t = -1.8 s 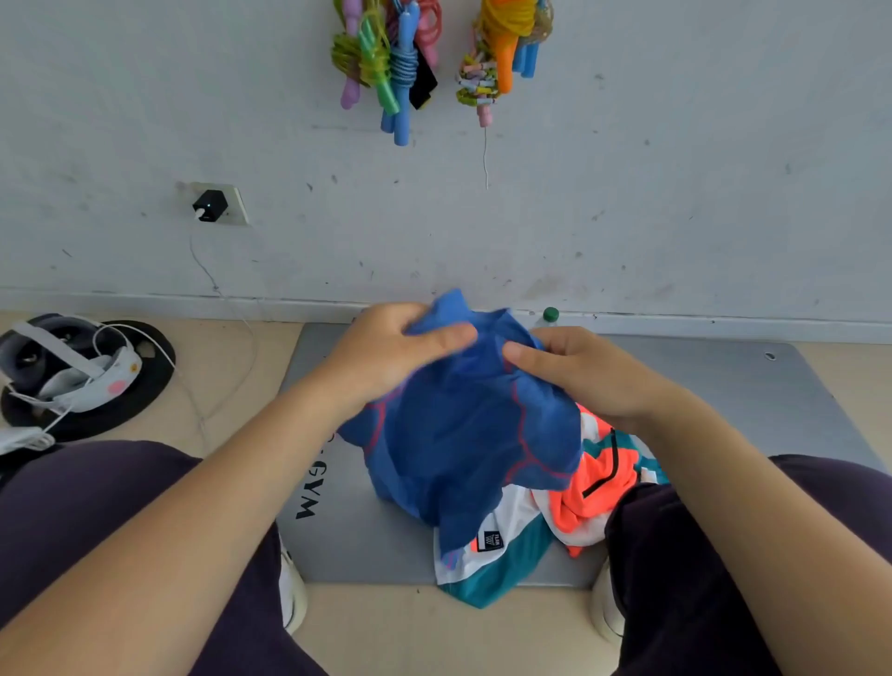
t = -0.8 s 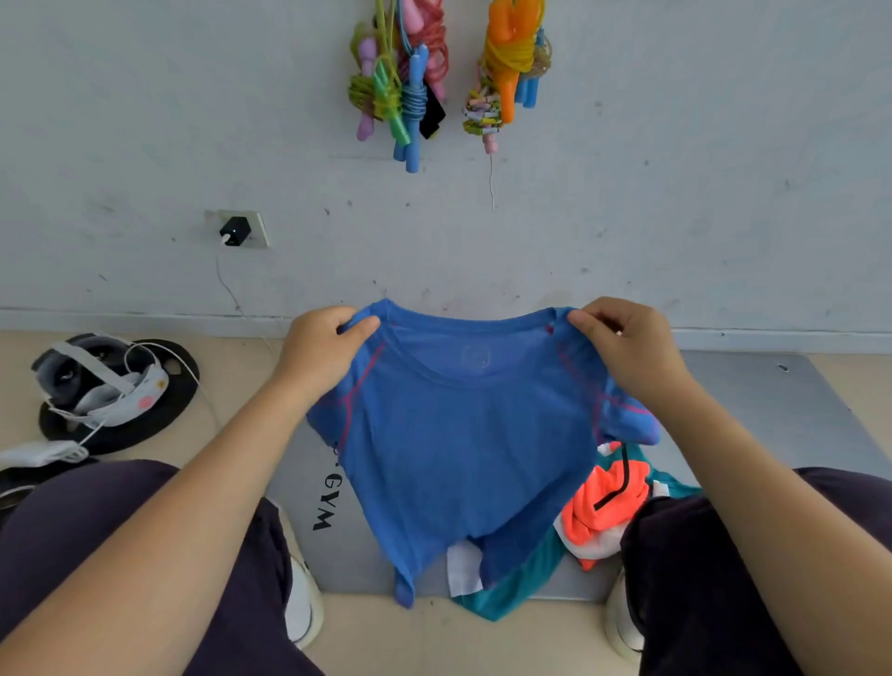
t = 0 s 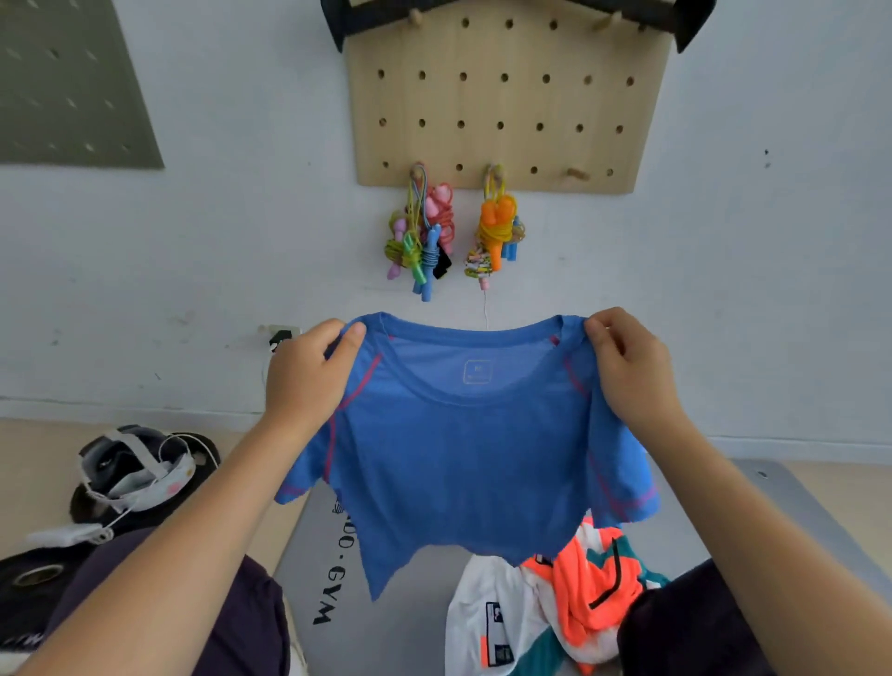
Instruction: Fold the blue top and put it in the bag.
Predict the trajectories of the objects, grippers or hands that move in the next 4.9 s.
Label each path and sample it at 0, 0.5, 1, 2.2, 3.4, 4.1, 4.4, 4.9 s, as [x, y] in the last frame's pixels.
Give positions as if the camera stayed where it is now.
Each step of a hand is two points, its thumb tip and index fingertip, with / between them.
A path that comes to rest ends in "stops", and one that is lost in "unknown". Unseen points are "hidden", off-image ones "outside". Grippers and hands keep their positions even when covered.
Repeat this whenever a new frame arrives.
blue T-shirt: [467, 446] [453, 492] [453, 599] [451, 618] [462, 508] [455, 517] [458, 463] [448, 591]
left hand: [355, 324]/[329, 362] [391, 360]/[368, 381] [403, 498]/[392, 508] [380, 598]/[380, 603] [350, 487]/[352, 480] [350, 464]/[351, 466] [363, 437]/[357, 445] [367, 647]/[353, 654]
right hand: [593, 324]/[585, 343] [547, 354]/[543, 366] [496, 495]/[497, 501] [508, 573]/[502, 582] [568, 488]/[566, 488] [557, 463]/[555, 465] [551, 431]/[551, 440] [536, 648]/[542, 648]

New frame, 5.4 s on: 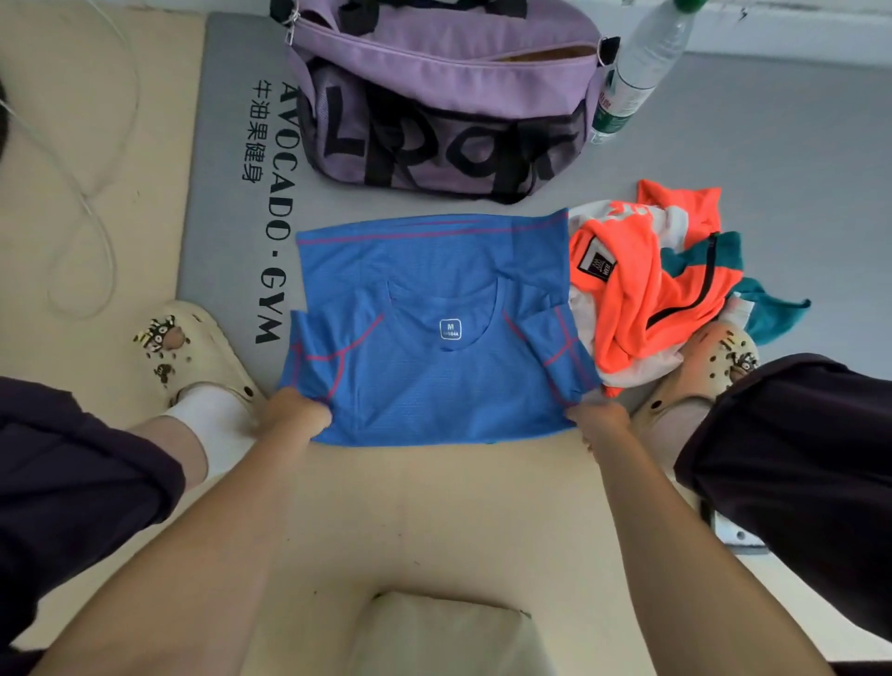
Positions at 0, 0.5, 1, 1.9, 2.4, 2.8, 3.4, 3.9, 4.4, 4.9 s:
blue T-shirt: [439, 342] [439, 335] [442, 331] [438, 317] [437, 306] [445, 312] [444, 322] [442, 318] [456, 240] hidden
left hand: [321, 421]/[307, 419] [379, 341]/[365, 302] [362, 306]/[344, 286] [328, 236]/[322, 239] [466, 354]/[457, 316] [457, 357]/[441, 316] [332, 414]/[326, 415] [319, 381]/[302, 388] [415, 191]/[414, 123] unknown
right hand: [565, 411]/[575, 420] [500, 344]/[511, 318] [539, 305]/[549, 291] [543, 230]/[553, 224] [560, 305]/[584, 286] [621, 311]/[639, 310] [566, 395]/[568, 398] [559, 383]/[570, 383] [539, 123]/[541, 190] unknown

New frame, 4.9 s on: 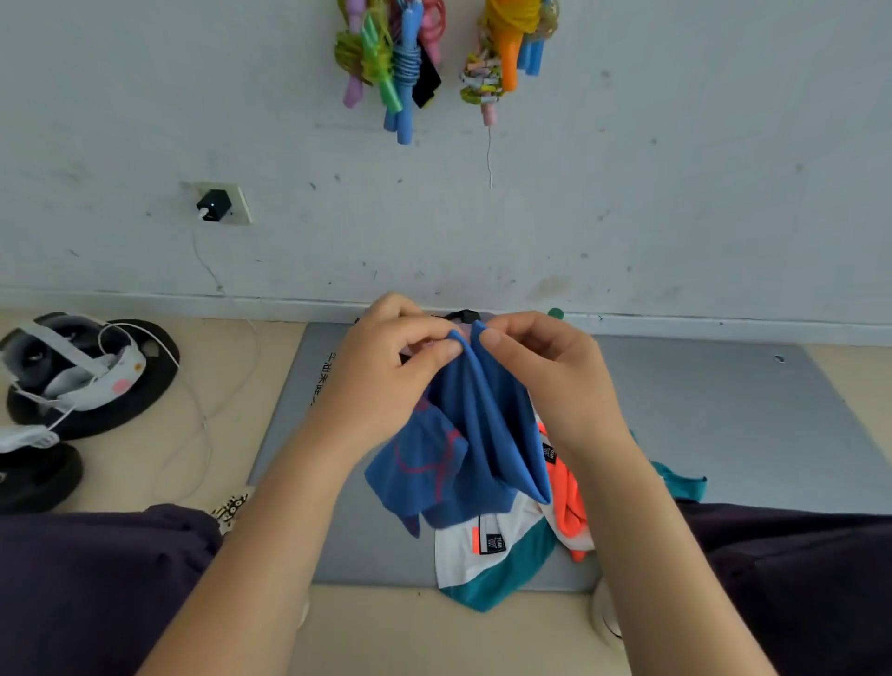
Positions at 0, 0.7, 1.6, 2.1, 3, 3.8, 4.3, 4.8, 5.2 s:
blue T-shirt: [467, 432] [479, 430] [434, 428] [424, 409] [478, 435] [410, 384] [418, 484] [416, 490] [413, 493]
left hand: [454, 338]/[474, 334] [481, 367]/[483, 338] [446, 354]/[446, 348] [368, 324]/[367, 315] [399, 375]/[405, 374] [370, 399]/[364, 399] [377, 564]/[366, 559] [394, 496]/[390, 472] [394, 459]/[392, 438]
right hand: [486, 334]/[483, 336] [496, 358]/[481, 354] [464, 388]/[462, 363] [527, 387]/[535, 397] [543, 353]/[547, 364] [464, 388]/[464, 397] [472, 564]/[466, 559] [418, 488]/[421, 461] [423, 485]/[429, 456]

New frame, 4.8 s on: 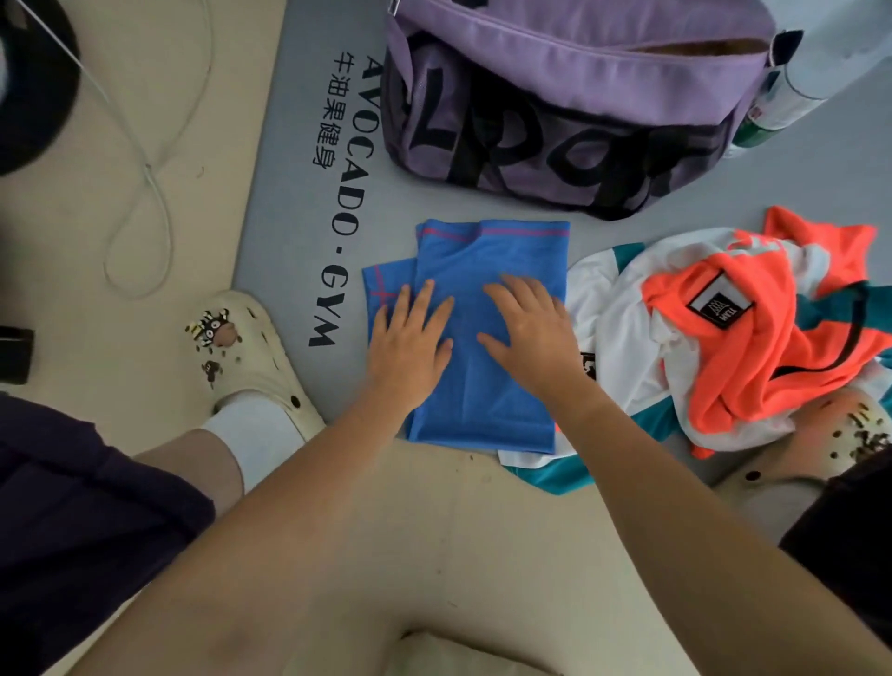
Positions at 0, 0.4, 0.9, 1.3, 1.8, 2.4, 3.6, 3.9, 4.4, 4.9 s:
blue T-shirt: [481, 334] [476, 335] [475, 334] [476, 334] [479, 332] [484, 330] [483, 354] [484, 321] [478, 289] [483, 279]
left hand: [447, 337]/[443, 297] [451, 280]/[448, 242] [396, 332]/[370, 348] [371, 361]/[373, 373] [392, 316]/[382, 332] [452, 321]/[442, 311] [425, 454]/[418, 456] [420, 354]/[419, 345] [415, 242]/[410, 243] [438, 281]/[418, 291]
right hand: [486, 335]/[495, 291] [492, 326]/[506, 280] [451, 299]/[462, 243] [449, 345]/[464, 283] [448, 345]/[463, 282] [490, 291]/[480, 315] [548, 455]/[550, 457] [577, 351]/[576, 349] [539, 243]/[552, 242] [557, 243]/[563, 244]

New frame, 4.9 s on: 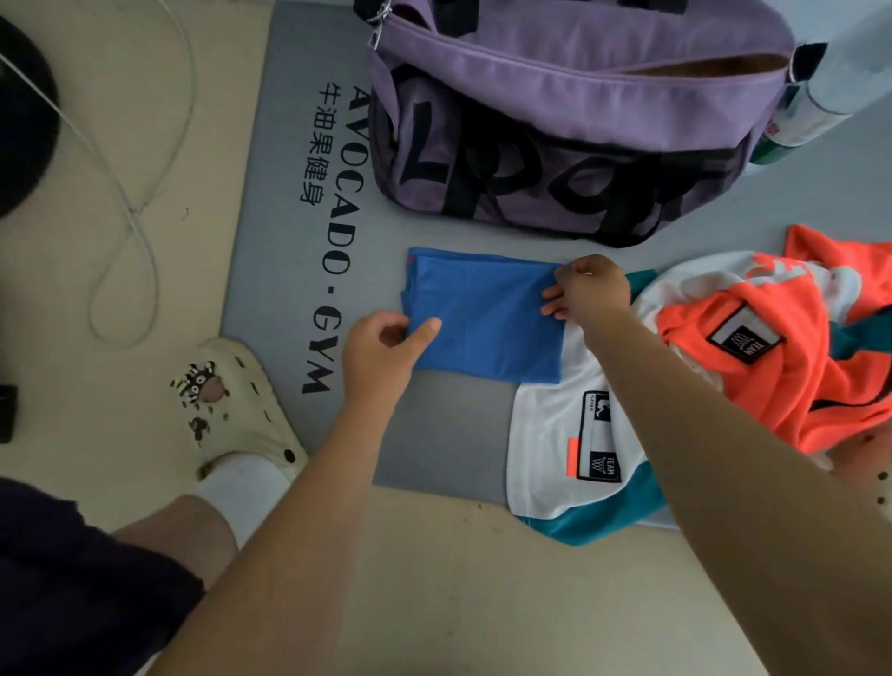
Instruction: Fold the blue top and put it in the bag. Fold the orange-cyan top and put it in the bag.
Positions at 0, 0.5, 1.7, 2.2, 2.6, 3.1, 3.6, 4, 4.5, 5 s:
blue T-shirt: [484, 315] [485, 310] outside [589, 83] [575, 58] [573, 57] [614, 29] stops
orange-cyan zip-neck top: [774, 355] [774, 355] [774, 355] [774, 355] [774, 355] [774, 355] [774, 355] [809, 374] outside hidden
left hand: [435, 321]/[415, 332] [444, 310]/[404, 308] outside [531, 84]/[501, 94] [511, 10]/[503, 20] [522, 19]/outside outside [692, 336]/[687, 346] outside unknown
right hand: [562, 273]/[568, 275] [544, 301]/[578, 305] outside [647, 98]/[652, 106] [640, 91]/[664, 101] [629, 68]/outside [707, 34]/[735, 7] [745, 377]/[792, 350] outside unknown

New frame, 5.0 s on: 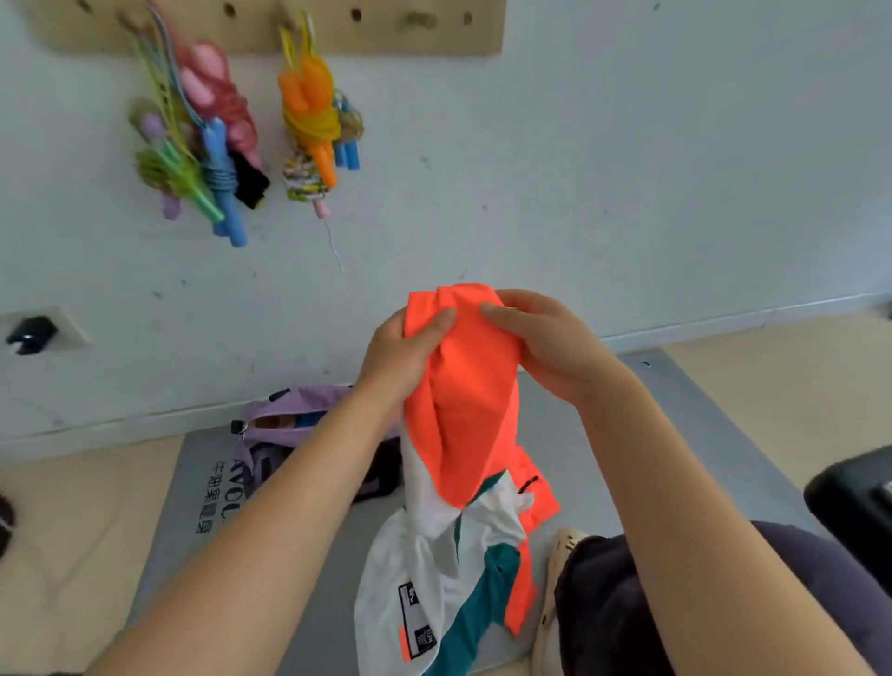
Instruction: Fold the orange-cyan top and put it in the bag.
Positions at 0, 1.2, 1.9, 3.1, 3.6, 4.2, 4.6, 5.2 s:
orange-cyan zip-neck top: [463, 397] [285, 530] [320, 525] [302, 491] [304, 491] [330, 568] [326, 551] [272, 575]
left hand: [453, 310]/[451, 317] [278, 396]/[274, 384] [289, 476]/[299, 469] [294, 459]/[268, 433] [301, 470]/[290, 390] [305, 474]/[302, 399] [295, 434]/[308, 439] [299, 495]/[321, 451]
right hand: [480, 313]/[467, 311] [294, 418]/[314, 415] [317, 403]/[310, 422] [299, 423]/[330, 408] [302, 445]/[314, 446] [320, 451]/[297, 433] [322, 450]/[318, 441] [315, 470]/[301, 472]

